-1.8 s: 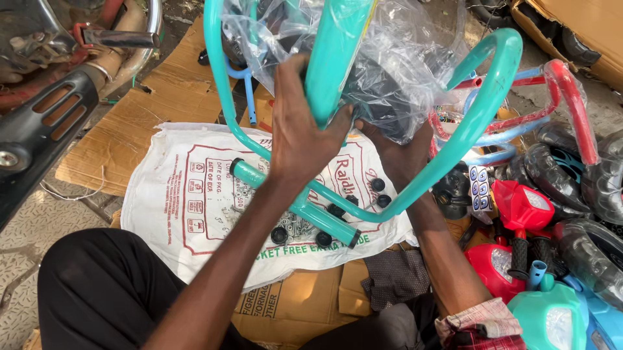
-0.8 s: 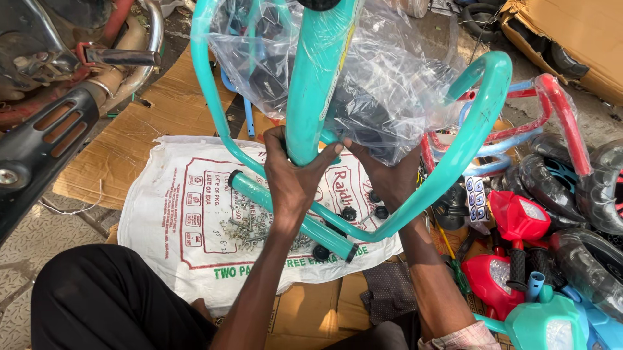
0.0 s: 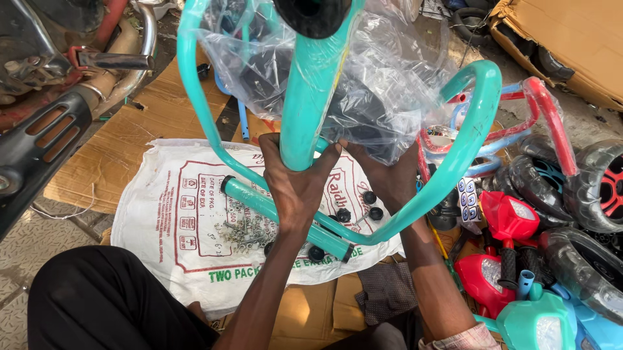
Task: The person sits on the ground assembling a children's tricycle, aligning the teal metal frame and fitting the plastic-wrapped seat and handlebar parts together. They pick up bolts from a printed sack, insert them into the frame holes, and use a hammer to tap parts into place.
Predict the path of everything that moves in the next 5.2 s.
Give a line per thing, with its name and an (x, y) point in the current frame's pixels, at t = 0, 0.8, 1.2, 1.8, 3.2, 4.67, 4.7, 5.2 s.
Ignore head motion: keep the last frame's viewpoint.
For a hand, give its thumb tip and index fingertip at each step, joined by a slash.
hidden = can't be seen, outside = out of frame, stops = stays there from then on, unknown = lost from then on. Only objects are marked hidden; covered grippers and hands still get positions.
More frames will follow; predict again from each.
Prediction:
teal tricycle frame with plastic-wrapped black seat: (336, 102) (366, 115) (340, 103) (360, 118) (320, 133) (285, 157) stops
left hand: (340, 144)/(294, 144) (349, 170)/(318, 127) (330, 155)/(298, 119) (344, 138)/(318, 116) (287, 146)/(304, 144) (206, 155)/(208, 153) (202, 148)/(204, 146) (276, 139)/(250, 55)
right hand: (346, 142)/(394, 119) (374, 156)/(395, 139) (351, 146)/(370, 123) (358, 152)/(380, 123) (401, 62)/(415, 64) (321, 127)/(348, 110) (321, 127)/(349, 110) (319, 123)/(345, 93)

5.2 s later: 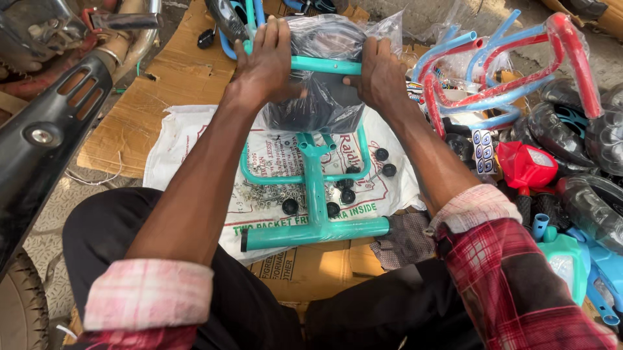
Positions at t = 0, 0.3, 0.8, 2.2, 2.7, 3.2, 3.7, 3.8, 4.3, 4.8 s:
teal tricycle frame with plastic-wrapped black seat: (311, 112) (315, 112) (314, 108) (350, 97) (338, 21) (327, 19) (328, 12) (326, 15) (328, 20) (328, 25)
left hand: (306, 94)/(283, 15) (320, 37)/(289, 17) outside/(248, 9) (270, 8)/(256, 11) outside outside outside outside outside outside
right hand: (344, 79)/(368, 48) (347, 80)/(373, 50) (393, 31)/(393, 36) (461, 62)/(453, 60) outside outside outside outside outside/(416, 3) (424, 6)/(418, 2)

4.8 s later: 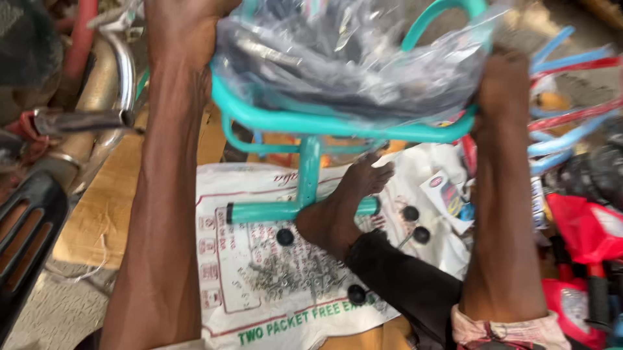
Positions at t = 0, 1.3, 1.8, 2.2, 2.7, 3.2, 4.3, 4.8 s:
teal tricycle frame with plastic-wrapped black seat: (341, 87) (384, 166) (469, 183) (474, 221) (455, 276) (454, 278) (502, 251) (514, 262)
left hand: (234, 10)/outside (466, 210)/(431, 177) outside (328, 273)/(321, 257) (329, 287)/(327, 277) (394, 307)/(380, 252) outside outside
right hand: (472, 56)/(462, 49) (563, 114)/(552, 109) (563, 112)/(550, 88) (537, 95)/(542, 80) (447, 300)/(442, 122) (493, 176)/(495, 121) (620, 271)/(530, 256) (537, 290)/(569, 265)

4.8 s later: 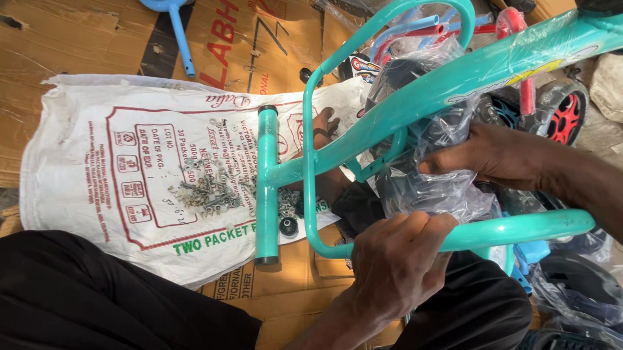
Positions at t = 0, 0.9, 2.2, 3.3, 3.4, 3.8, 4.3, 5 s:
teal tricycle frame with plastic-wrapped black seat: (414, 141) (395, 143) (402, 150) (400, 150) (400, 151) (400, 147) (397, 140) (395, 141)
left hand: (457, 240)/(448, 224) (376, 188)/(349, 154) (387, 173)/(368, 156) (360, 184)/(360, 162) (363, 184)/(360, 162) (361, 183)/(359, 168) (353, 197)/(342, 170) (425, 255)/(393, 268)
right hand: (427, 166)/(449, 157) (428, 163)/(424, 142) (440, 161)/(459, 141) (415, 157)/(431, 141) (416, 156)/(424, 140) (424, 153)/(425, 152) (419, 152)/(416, 143) (416, 151)/(420, 137)

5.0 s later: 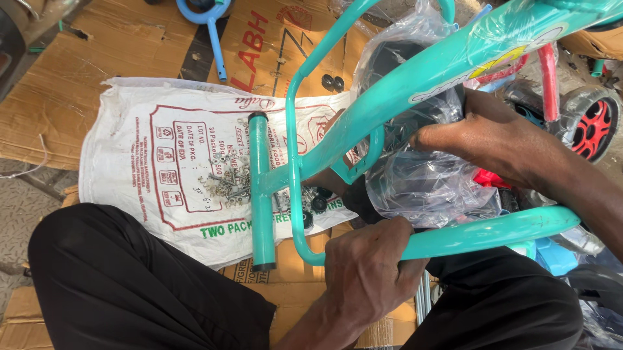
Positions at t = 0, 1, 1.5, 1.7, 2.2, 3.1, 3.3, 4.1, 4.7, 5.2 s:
teal tricycle frame with plastic-wrapped black seat: (404, 136) (409, 129) (326, 113) (289, 83) (306, 9) outside stops
left hand: (430, 244)/(397, 254) (409, 218)/(385, 231) (202, 19)/(193, 32) outside/(116, 0) outside outside outside outside outside outside
right hand: (425, 147)/(430, 134) (420, 121)/(451, 92) (479, 136)/(480, 117) (461, 99)/(425, 105) outside outside/(435, 26) outside/(430, 12) outside/(431, 5) outside/(431, 13) (459, 21)/(423, 14)

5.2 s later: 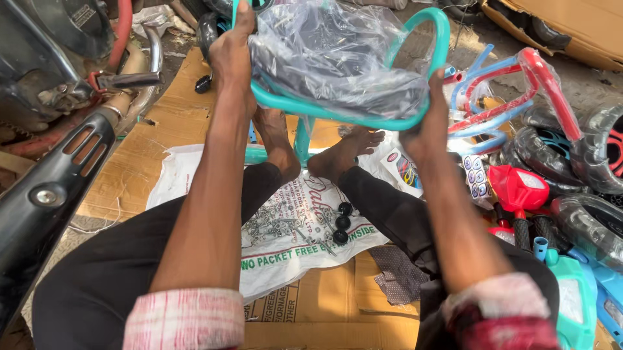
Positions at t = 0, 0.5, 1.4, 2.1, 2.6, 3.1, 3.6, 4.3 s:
teal tricycle frame with plastic-wrapped black seat: (331, 73) (327, 97) (331, 139) (335, 146) (336, 154) (327, 133) (337, 98) (373, 93)
left hand: outside/(251, 43) (230, 69)/(248, 82) (225, 139)/(247, 133) (224, 154)/(243, 151) (221, 160)/(246, 159) (216, 129)/(241, 127) (237, 98)/(258, 107) (424, 108)/(407, 102)
right hand: (441, 74)/(411, 73) (443, 127)/(410, 112) (445, 178)/(414, 159) (442, 196)/(411, 180) (444, 201)/(409, 181) (433, 181)/(408, 165) (431, 125)/(447, 129) (468, 50)/(500, 52)

